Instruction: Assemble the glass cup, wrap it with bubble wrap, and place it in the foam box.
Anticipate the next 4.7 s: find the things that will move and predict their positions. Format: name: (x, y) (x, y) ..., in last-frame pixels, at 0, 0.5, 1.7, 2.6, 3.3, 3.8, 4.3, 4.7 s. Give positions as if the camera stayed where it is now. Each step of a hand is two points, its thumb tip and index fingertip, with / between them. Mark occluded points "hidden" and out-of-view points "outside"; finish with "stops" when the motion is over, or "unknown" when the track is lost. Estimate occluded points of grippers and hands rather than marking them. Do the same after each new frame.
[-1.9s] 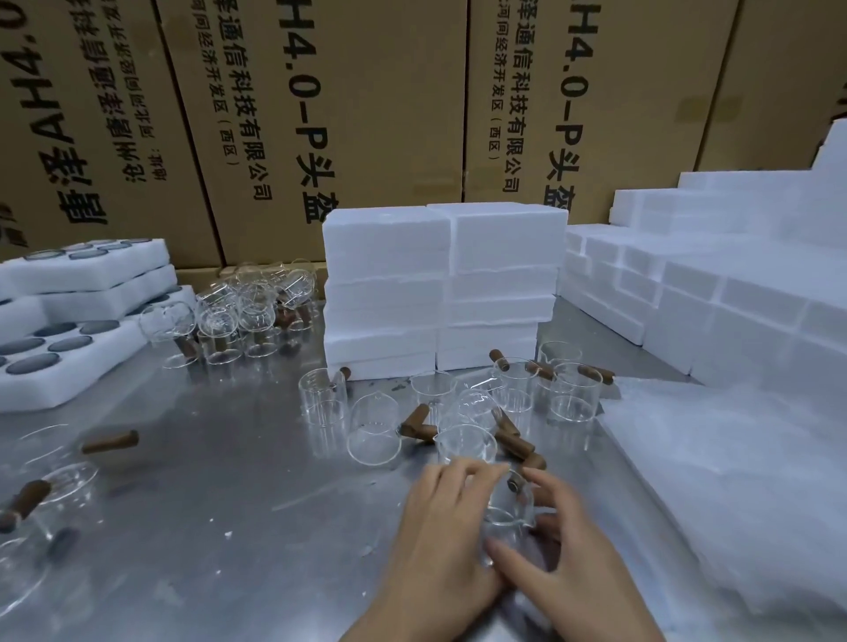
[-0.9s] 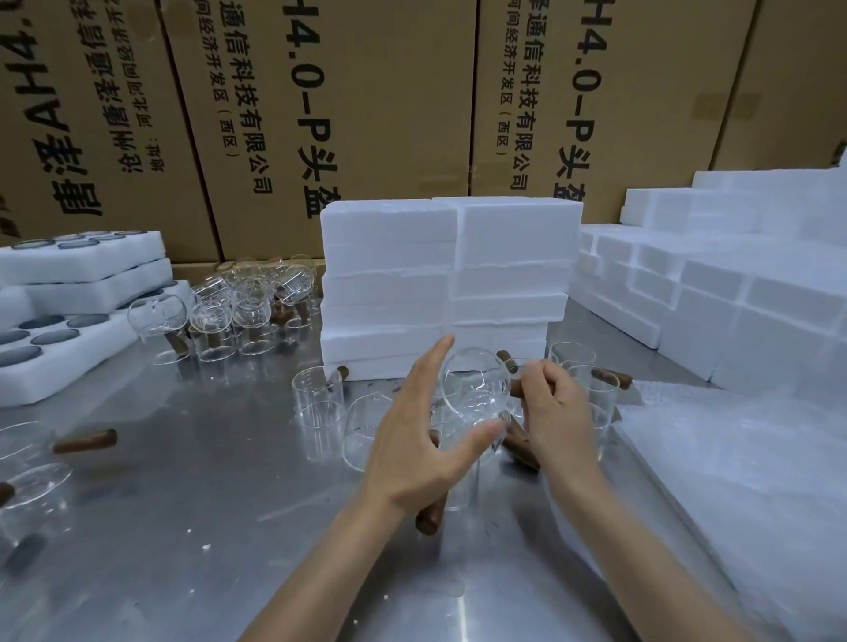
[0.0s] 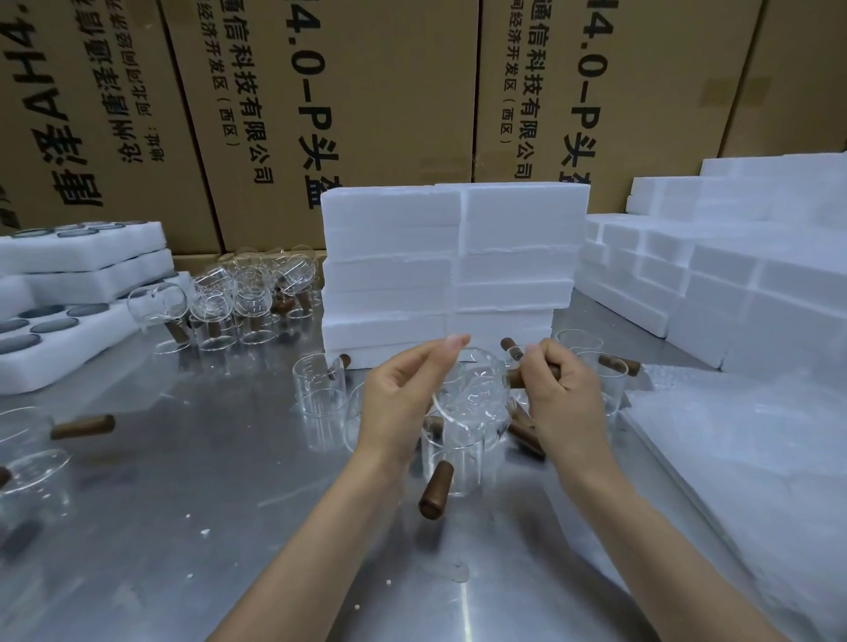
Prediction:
glass cup with wooden handle: (471, 389) (493, 372) (496, 363) (481, 373) (500, 368) (477, 380) (461, 368) (462, 367)
left hand: (467, 347)/(476, 344) (506, 417)/(496, 330) (533, 407)/(478, 304) (529, 364)/(492, 327) (489, 372)/(489, 328) (530, 380)/(485, 327) (494, 357)/(478, 336) (485, 362)/(486, 323)
right hand: (524, 343)/(527, 383) (544, 350)/(539, 379) (551, 319)/(536, 365) (524, 347)/(515, 412) (524, 343)/(527, 406) (527, 345)/(511, 404) (506, 345)/(491, 405) (491, 373)/(504, 414)

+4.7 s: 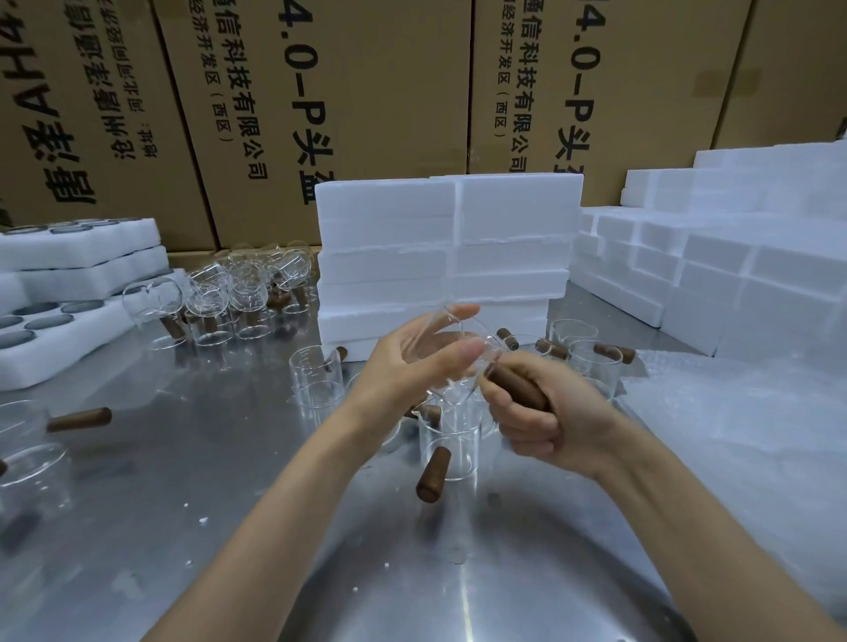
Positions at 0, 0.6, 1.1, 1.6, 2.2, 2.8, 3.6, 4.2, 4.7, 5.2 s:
glass cup with wooden handle: (457, 352) (471, 325) (451, 327) (487, 327) (501, 324) (472, 324) (487, 332) (529, 376) (509, 437) (506, 442)
left hand: (480, 345)/(481, 309) (511, 398)/(444, 279) (480, 358)/(444, 269) (497, 370)/(445, 272) (502, 360)/(427, 261) (484, 355)/(455, 288) (515, 374)/(465, 294) (511, 462)/(505, 352) (448, 411)/(464, 358) (469, 416)/(471, 358)
right hand: (486, 358)/(500, 398) (527, 321)/(506, 331) (507, 318)/(493, 312) (507, 328)/(475, 314) (501, 330)/(492, 331) (493, 326)/(484, 310) (510, 324)/(478, 326) (567, 332)/(568, 353) (544, 390)/(541, 408) (553, 392)/(545, 411)

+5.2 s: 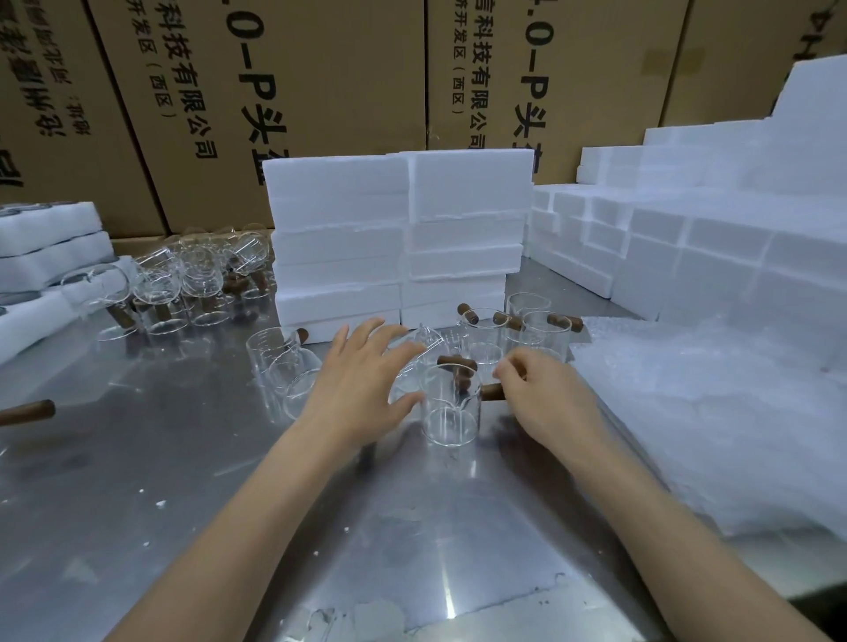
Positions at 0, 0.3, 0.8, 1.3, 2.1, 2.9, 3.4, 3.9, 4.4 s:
glass cup with wooden handle: (453, 404) (470, 419) (470, 419) (470, 419) (470, 419) (470, 419) (464, 426) (455, 400) (432, 343)
bubble wrap sheet: hidden (752, 407) (667, 304) (428, 283) (441, 345) (430, 342) (431, 344) (430, 332) (430, 331)
left hand: (426, 386)/(427, 332) (431, 399)/(434, 356) (431, 378)/(441, 363) (454, 319)/(434, 275) (408, 300)/(374, 232) (369, 323)/(379, 308) (380, 315)/(374, 320) (377, 315)/(366, 322) (398, 350)/(407, 283)
right hand: (505, 359)/(498, 379) (585, 324)/(614, 298) (642, 213)/(642, 215) (397, 165)/(419, 176) (475, 293)/(493, 335) (494, 330)/(512, 396) (487, 365)/(514, 449) (474, 350)/(514, 368) (486, 301)/(491, 337)

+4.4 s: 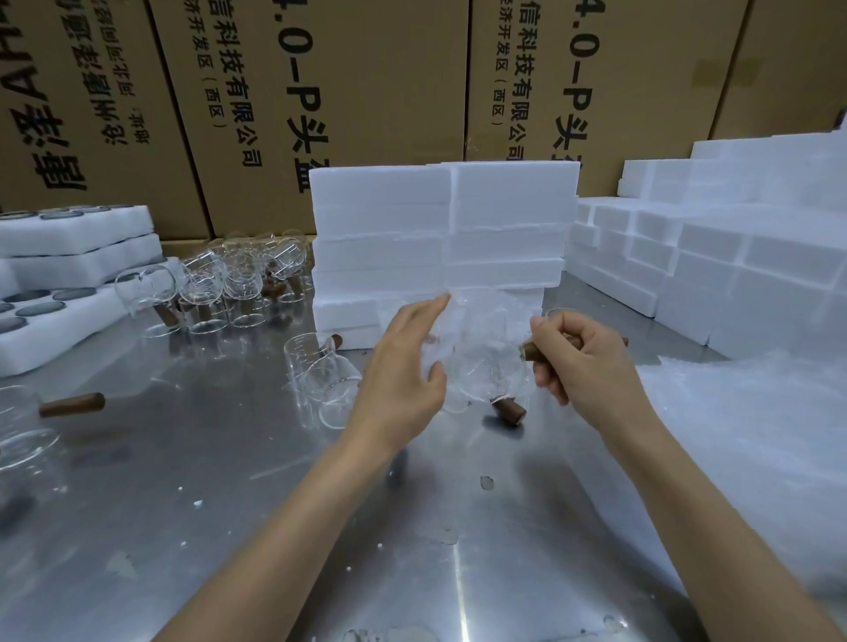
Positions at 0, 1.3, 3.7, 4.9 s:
glass cup with wooden handle: (484, 360) (490, 328) (506, 368) (490, 402)
bubble wrap sheet: (470, 344) (470, 344) (535, 362) (502, 388)
left hand: (436, 362)/(449, 294) (431, 362)/(459, 280) (521, 409)/(487, 318) (512, 453)/(518, 404)
right hand: (531, 316)/(535, 354) (535, 316)/(521, 332) (553, 358)/(526, 364) (511, 348)/(505, 329)

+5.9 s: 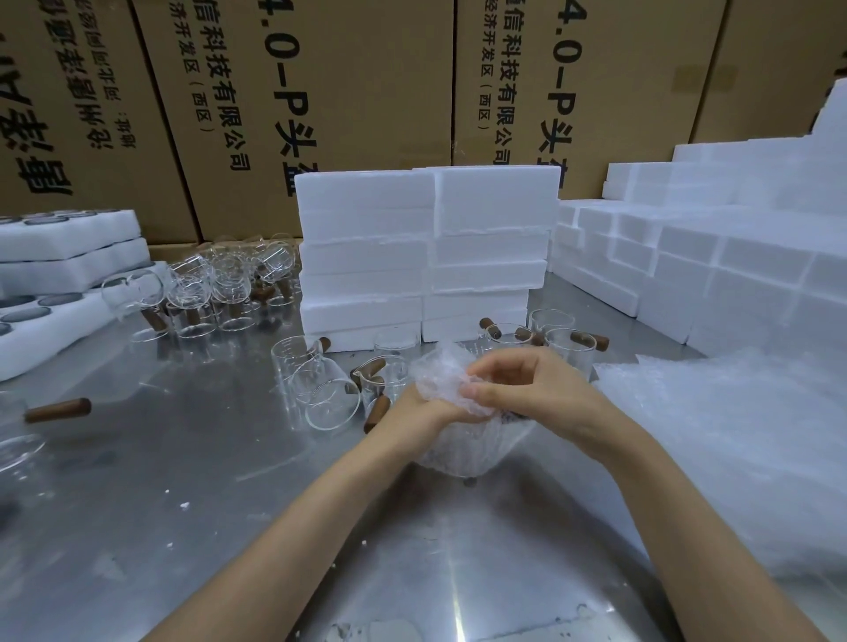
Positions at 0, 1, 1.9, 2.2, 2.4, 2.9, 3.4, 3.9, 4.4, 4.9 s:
glass cup with wooden handle: (466, 434) (486, 438) (472, 450) (472, 428) (464, 427) stops
bubble wrap sheet: (466, 417) (488, 438) (472, 453) (474, 431) stops
white foam box lid: (498, 185) (498, 185) (498, 185) (498, 185) (498, 185) (498, 185) (522, 168) (472, 229) (422, 301) (409, 300)
white foam box base: (496, 217) (496, 217) (496, 217) (496, 217) (496, 217) (496, 217) (522, 198) (477, 268) (419, 343) (400, 334)
left hand: (486, 412)/(494, 382) (485, 418)/(448, 443) (471, 406)/(452, 440) (450, 358)/(460, 390) (459, 269)/(465, 260) (473, 238)/(450, 211) (487, 225)/(453, 184) (436, 281)/(368, 236) (366, 340)/(340, 302) (370, 320)/(345, 259)
right hand: (456, 393)/(453, 386) (493, 365)/(457, 408) (470, 376)/(473, 407) (514, 329)/(486, 360) (589, 252)/(560, 252) (572, 217)/(569, 217) (590, 201)/(573, 206) (564, 281)/(552, 262) (511, 348)/(491, 337) (494, 325)/(489, 289)

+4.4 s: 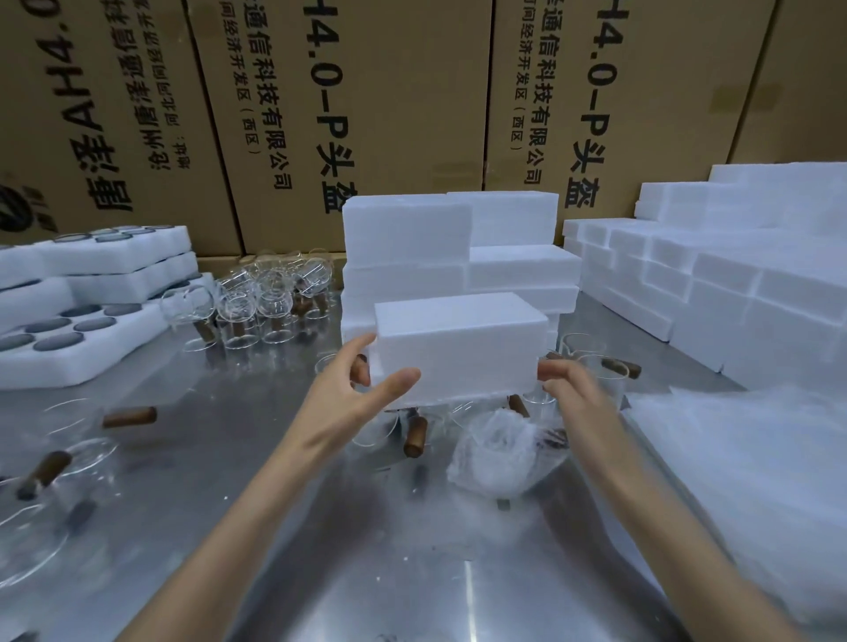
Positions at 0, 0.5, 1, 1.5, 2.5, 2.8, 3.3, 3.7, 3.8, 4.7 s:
glass cup with wooden handle: (499, 454) (499, 454) (499, 454) (503, 452) (413, 359) (413, 361) (412, 361) (419, 364) (419, 364) hidden
bubble wrap sheet: (503, 454) (503, 454) (503, 454) (510, 452) (417, 361) (416, 363) (417, 364) (429, 367) (429, 367) hidden
white foam box lid: (461, 331) (449, 329) (436, 306) (339, 250) (363, 251) (374, 254) (388, 257) (402, 263) (412, 264) (460, 358)
white foam box base: (463, 377) (449, 372) (427, 381) (427, 381) (427, 381) (427, 381) (427, 381) (446, 391) (444, 391) (450, 417)
left hand: (412, 370)/(383, 328) (417, 353)/(388, 287) (410, 353)/(388, 305) (319, 296)/(348, 284) (352, 304)/(378, 303) (360, 306)/(368, 314) (383, 307)/(365, 307) (391, 318)/(353, 302) (391, 323)/(361, 294) (415, 408)/(398, 314)
right hand: (545, 377)/(527, 367) (530, 356)/(525, 321) (561, 376)/(540, 379) (563, 420)/(555, 435) (480, 354)/(478, 357) (459, 339)/(455, 321) (428, 364)/(459, 307) (512, 372)/(508, 366) (514, 372)/(505, 364) (529, 345)/(507, 364)

